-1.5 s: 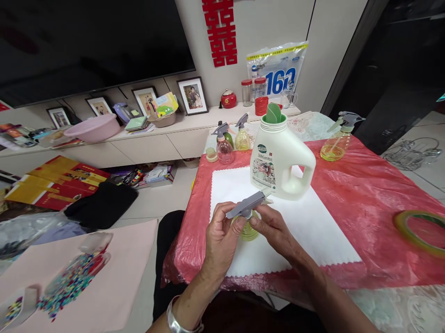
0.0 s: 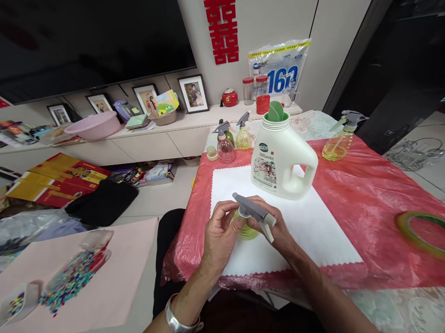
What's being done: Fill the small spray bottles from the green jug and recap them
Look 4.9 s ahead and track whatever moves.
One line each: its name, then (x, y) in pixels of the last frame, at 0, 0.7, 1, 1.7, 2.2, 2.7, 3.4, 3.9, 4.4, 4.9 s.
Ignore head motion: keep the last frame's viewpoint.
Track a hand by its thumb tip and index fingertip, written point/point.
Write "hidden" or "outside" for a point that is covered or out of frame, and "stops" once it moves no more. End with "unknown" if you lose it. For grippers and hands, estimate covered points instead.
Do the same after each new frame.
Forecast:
grey spray head with pale green trigger: (252, 209) (248, 213) (248, 212) (243, 214) (243, 209) (242, 206) (244, 205) (244, 205) (245, 205) (248, 205)

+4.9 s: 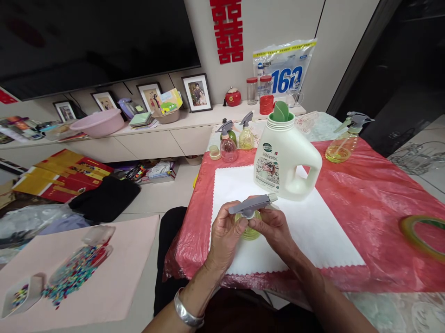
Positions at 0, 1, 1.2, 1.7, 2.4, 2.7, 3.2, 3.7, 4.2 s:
grey spray head with pale green trigger: (251, 204) (253, 207) (255, 207) (254, 212) (252, 212) (251, 212) (249, 212) (248, 209) (278, 209)
left hand: (245, 219)/(240, 207) (249, 218)/(243, 205) (249, 216)/(243, 205) (245, 215)/(243, 204) (248, 216)/(245, 208) (247, 215)/(247, 207) (245, 214)/(245, 207) (233, 218)/(238, 211) (235, 221)/(236, 214)
right hand: (248, 220)/(244, 213) (250, 220)/(244, 209) (254, 215)/(244, 208) (253, 217)/(245, 209) (251, 217)/(242, 205) (252, 217)/(244, 206) (251, 219)/(244, 205) (246, 240)/(242, 198) (254, 247)/(259, 205)

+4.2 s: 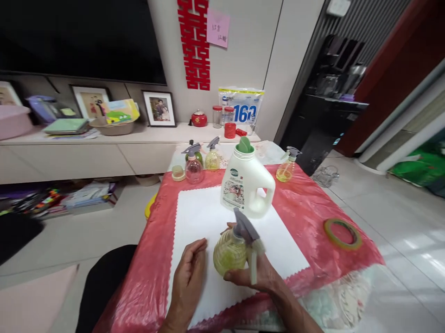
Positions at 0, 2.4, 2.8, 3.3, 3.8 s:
yellow spray bottle: (229, 254) (293, 180) stops
grey spray head with pale green trigger: (247, 231) (304, 164) stops
pink spray bottle: (194, 170) (194, 170) (192, 168) (194, 176) (198, 231)
grey spray head with pink trigger: (193, 149) (193, 149) (191, 150) (190, 151) (200, 208)
left hand: (204, 252)/(203, 243) (192, 218)/(195, 213) (192, 168)/(185, 160) (193, 160)/(193, 158) (203, 218)/(203, 215)

